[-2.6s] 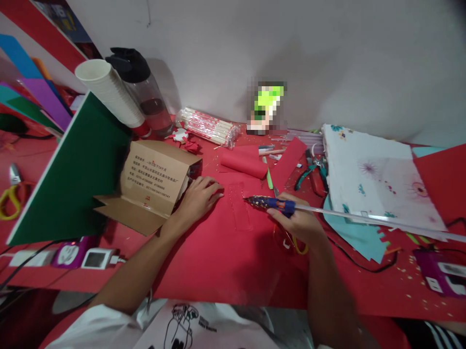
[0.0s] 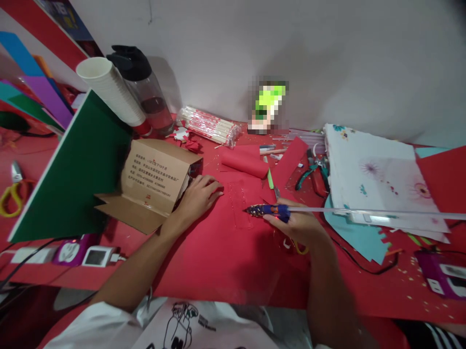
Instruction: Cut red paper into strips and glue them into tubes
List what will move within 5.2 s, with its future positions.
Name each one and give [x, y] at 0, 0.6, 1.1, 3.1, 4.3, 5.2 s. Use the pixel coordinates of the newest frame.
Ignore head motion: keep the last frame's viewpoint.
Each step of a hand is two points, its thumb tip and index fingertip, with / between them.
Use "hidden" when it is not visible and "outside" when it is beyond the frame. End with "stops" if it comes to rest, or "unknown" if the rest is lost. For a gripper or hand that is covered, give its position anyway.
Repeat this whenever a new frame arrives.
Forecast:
blue hot glue gun: [272, 210] [265, 215] [275, 211] [279, 215] [292, 213] [281, 185]
right hand: [263, 213]/[280, 221] [258, 217]/[274, 223] [267, 213]/[282, 220] [272, 217]/[287, 222] [282, 225]/[280, 222] [285, 196]/[288, 191]

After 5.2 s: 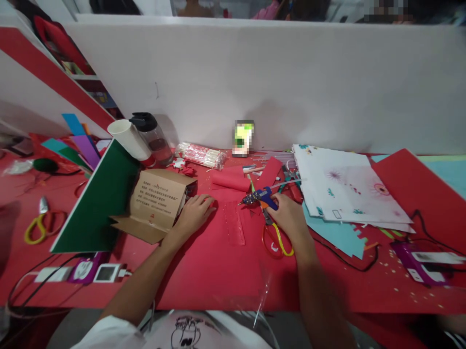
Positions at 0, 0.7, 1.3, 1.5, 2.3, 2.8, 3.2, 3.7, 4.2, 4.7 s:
blue hot glue gun: [262, 196] [279, 186] [277, 184] [276, 178] [261, 170] stops
red paper piece: [222, 224] [222, 224] [222, 224] [222, 224] [222, 225] [216, 230] [218, 231] [216, 233] [220, 234] [222, 240]
left hand: [213, 208]/[214, 203] [209, 215]/[211, 203] [209, 214]/[212, 203] [210, 213]/[214, 202] [202, 211]/[206, 201] [191, 225]/[186, 202] [190, 228]/[191, 211] [189, 224]/[190, 210] [194, 233]/[192, 210] [197, 236]/[194, 219]
right hand: [268, 205]/[269, 201] [282, 198]/[288, 193] [278, 197]/[282, 191] [274, 189]/[280, 181] [259, 179]/[265, 173] [235, 201]/[229, 198] [236, 198]/[230, 198] [239, 201]/[231, 198] [242, 209]/[236, 203] [245, 211]/[240, 207]

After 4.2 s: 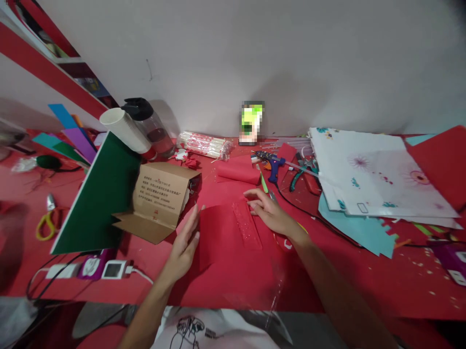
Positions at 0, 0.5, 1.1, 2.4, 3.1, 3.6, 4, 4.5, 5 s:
red paper piece: [226, 231] [230, 236] [227, 210] [239, 213] [242, 213] stops
left hand: [199, 231]/[196, 206] [202, 233]/[198, 214] [207, 199]/[203, 186] [221, 203]/[224, 193] [236, 218]/[242, 202] [239, 218]/[243, 202] stops
right hand: [250, 203]/[244, 198] [254, 206]/[248, 201] [253, 197]/[251, 188] [253, 198]/[254, 178] [256, 196]/[255, 182] stops

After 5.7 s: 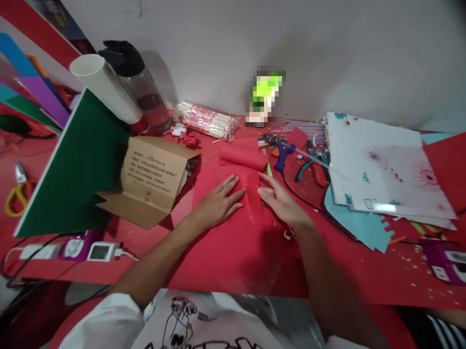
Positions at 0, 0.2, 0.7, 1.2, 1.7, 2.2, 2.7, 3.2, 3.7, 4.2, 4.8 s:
left hand: [241, 206]/[244, 191] [241, 206]/[244, 191] [241, 206]/[244, 192] [236, 202]/[243, 194] [235, 204]/[244, 194] [235, 205]/[244, 199] [236, 206]/[243, 199] [240, 213]/[243, 201] [239, 213]/[243, 206] [232, 210]/[244, 204] [234, 209]/[240, 202]
right hand: [257, 189]/[255, 175] [257, 188]/[257, 174] [256, 189]/[255, 174] [249, 198]/[254, 178] [247, 204]/[256, 173] [253, 203]/[261, 172] [252, 204]/[259, 175] [253, 207]/[256, 177] [252, 210]/[259, 178] [244, 215]/[262, 179] [260, 198]/[255, 184]

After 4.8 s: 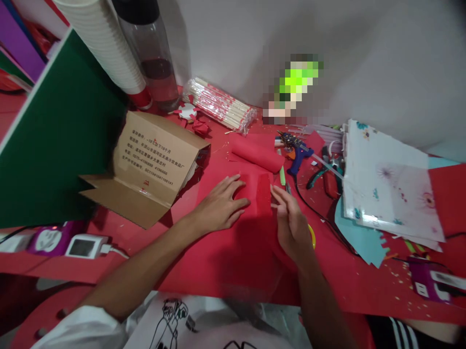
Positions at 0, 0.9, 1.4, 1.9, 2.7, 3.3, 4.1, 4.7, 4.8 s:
red paper piece: [255, 199] [253, 201] [256, 199] [255, 201] [252, 201] [247, 200] [242, 200] stops
left hand: [242, 211]/[249, 204] [241, 210]/[243, 206] [242, 208]/[250, 195] [247, 198]/[249, 189] [247, 199]/[251, 184] [244, 197]/[245, 188] [233, 197]/[236, 194] stops
right hand: [278, 205]/[270, 187] [271, 203]/[280, 174] [272, 192]/[272, 172] [278, 187]/[270, 169] [267, 189]/[269, 170] [263, 197]/[264, 179] [253, 200]/[246, 182] [251, 199]/[246, 177] [251, 199]/[246, 178]

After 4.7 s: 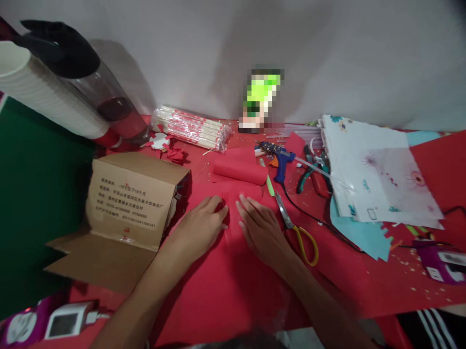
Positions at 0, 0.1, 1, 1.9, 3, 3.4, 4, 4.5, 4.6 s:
red paper piece: [232, 221] [232, 222] [234, 220] [239, 223] [255, 215] [258, 217] [254, 207] [263, 210] [261, 214]
left hand: [223, 224]/[227, 216] [223, 224]/[226, 216] [230, 215]/[234, 206] [230, 215]/[232, 206] [245, 229]/[243, 187] [246, 228]/[238, 185] [254, 229]/[244, 215] [249, 228]/[245, 210] [255, 232]/[248, 214]
right hand: [242, 222]/[232, 201] [242, 222]/[232, 201] [239, 221]/[237, 198] [269, 265]/[249, 247] [236, 230]/[251, 197] [255, 224]/[261, 202] unknown

